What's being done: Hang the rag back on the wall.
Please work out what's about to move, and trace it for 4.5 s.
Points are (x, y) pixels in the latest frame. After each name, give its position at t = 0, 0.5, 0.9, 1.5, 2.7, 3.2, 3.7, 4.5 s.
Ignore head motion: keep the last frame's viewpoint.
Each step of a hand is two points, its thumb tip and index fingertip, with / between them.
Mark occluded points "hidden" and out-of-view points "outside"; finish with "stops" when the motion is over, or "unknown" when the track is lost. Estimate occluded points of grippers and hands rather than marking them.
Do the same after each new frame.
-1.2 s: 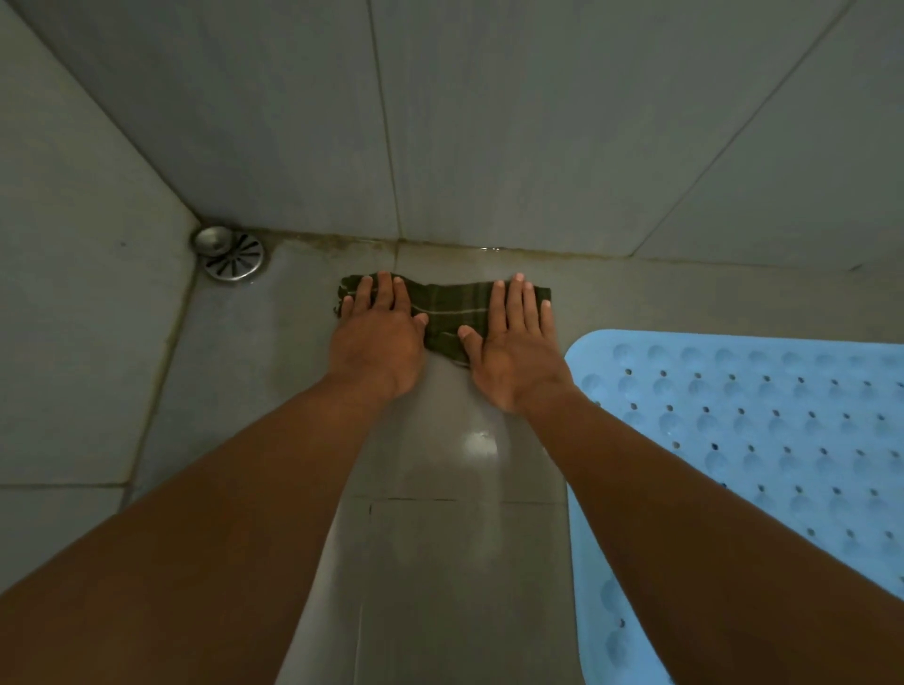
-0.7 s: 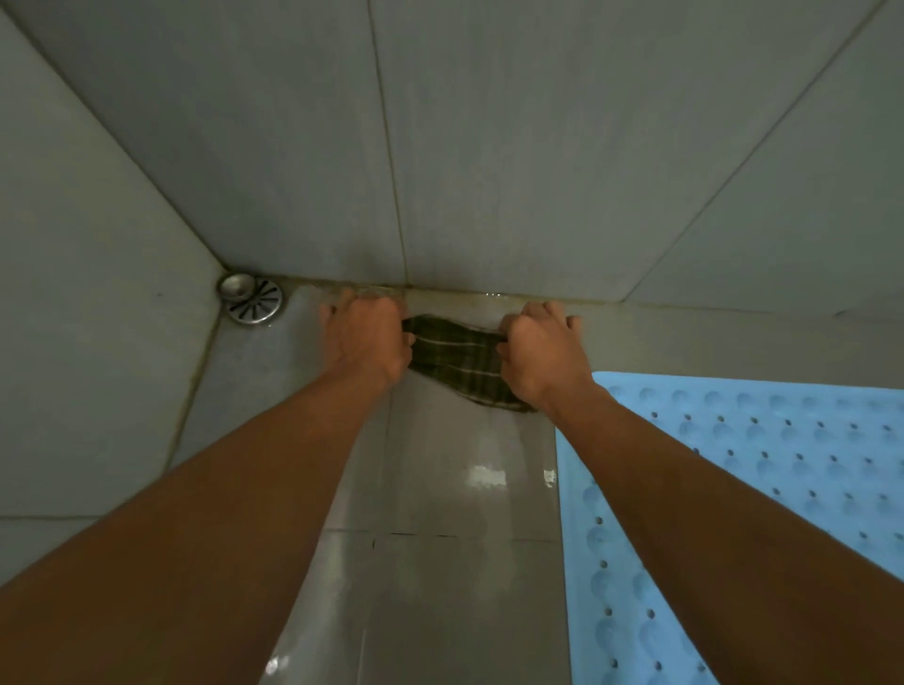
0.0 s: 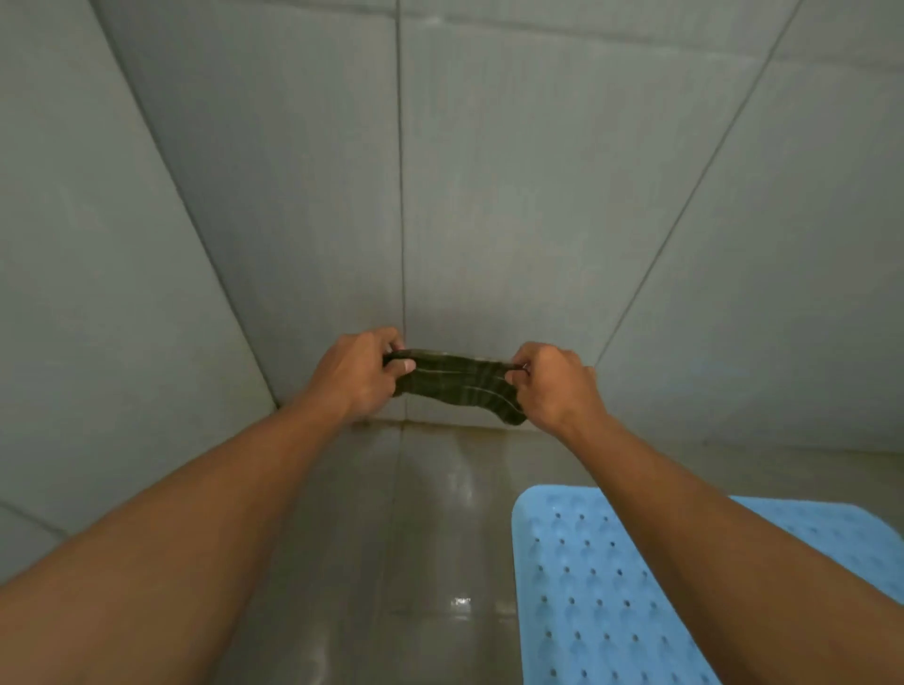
dark green plaid rag: (458, 381) (563, 301) (653, 330) hidden hidden hidden hidden hidden
left hand: (410, 359)/(404, 359) (453, 238)/(434, 237) (513, 202)/(479, 228) unknown
right hand: (514, 370)/(512, 373) (681, 262)/(687, 270) (841, 281)/(861, 307) unknown

